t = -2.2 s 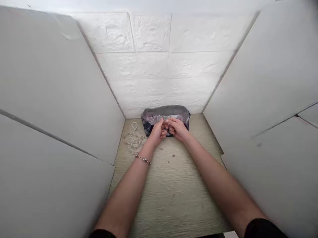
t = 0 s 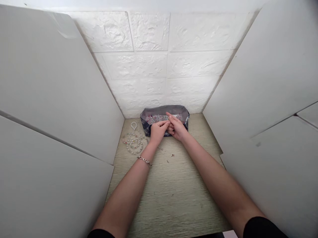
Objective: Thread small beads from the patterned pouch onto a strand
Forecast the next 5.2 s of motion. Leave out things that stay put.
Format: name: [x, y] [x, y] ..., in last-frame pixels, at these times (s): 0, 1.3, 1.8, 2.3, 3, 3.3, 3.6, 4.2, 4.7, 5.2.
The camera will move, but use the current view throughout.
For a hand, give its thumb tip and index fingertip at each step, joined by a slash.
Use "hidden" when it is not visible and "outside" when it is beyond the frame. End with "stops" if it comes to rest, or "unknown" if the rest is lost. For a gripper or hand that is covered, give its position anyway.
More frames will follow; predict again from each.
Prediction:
left hand: [169, 123]/[171, 122] [165, 121]/[166, 124] [164, 123]/[164, 125] [163, 123]/[163, 125] [164, 123]/[163, 125] [164, 123]/[163, 125] [164, 123]/[163, 125] [164, 123]/[164, 125] [164, 122]/[164, 125] [162, 119]/[166, 122]
right hand: [169, 116]/[166, 113] [168, 118]/[167, 118] [167, 119]/[165, 119] [167, 119]/[165, 119] [167, 120]/[165, 119] [167, 120]/[165, 119] [167, 119]/[165, 119] [166, 120]/[164, 120] stops

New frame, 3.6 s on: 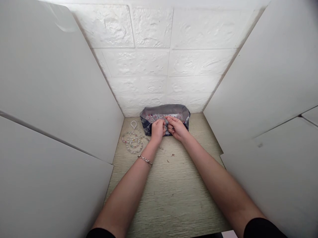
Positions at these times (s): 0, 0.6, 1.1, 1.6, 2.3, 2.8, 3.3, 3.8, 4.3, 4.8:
right hand: [168, 118]/[166, 118] [167, 119]/[165, 119] [167, 120]/[165, 119] [168, 118]/[167, 121] [176, 112]/[170, 112] [171, 117]/[171, 110] [170, 116]/[170, 117] [168, 117]/[165, 118] stops

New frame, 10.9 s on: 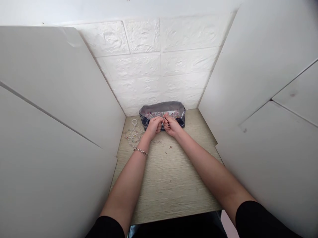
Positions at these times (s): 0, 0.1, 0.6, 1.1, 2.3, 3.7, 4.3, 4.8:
right hand: [165, 113]/[164, 117] [165, 113]/[163, 117] [169, 114]/[167, 116] [166, 117]/[165, 114] [164, 114]/[157, 116] [165, 115]/[160, 117] [164, 115]/[163, 118] [163, 115]/[165, 119]

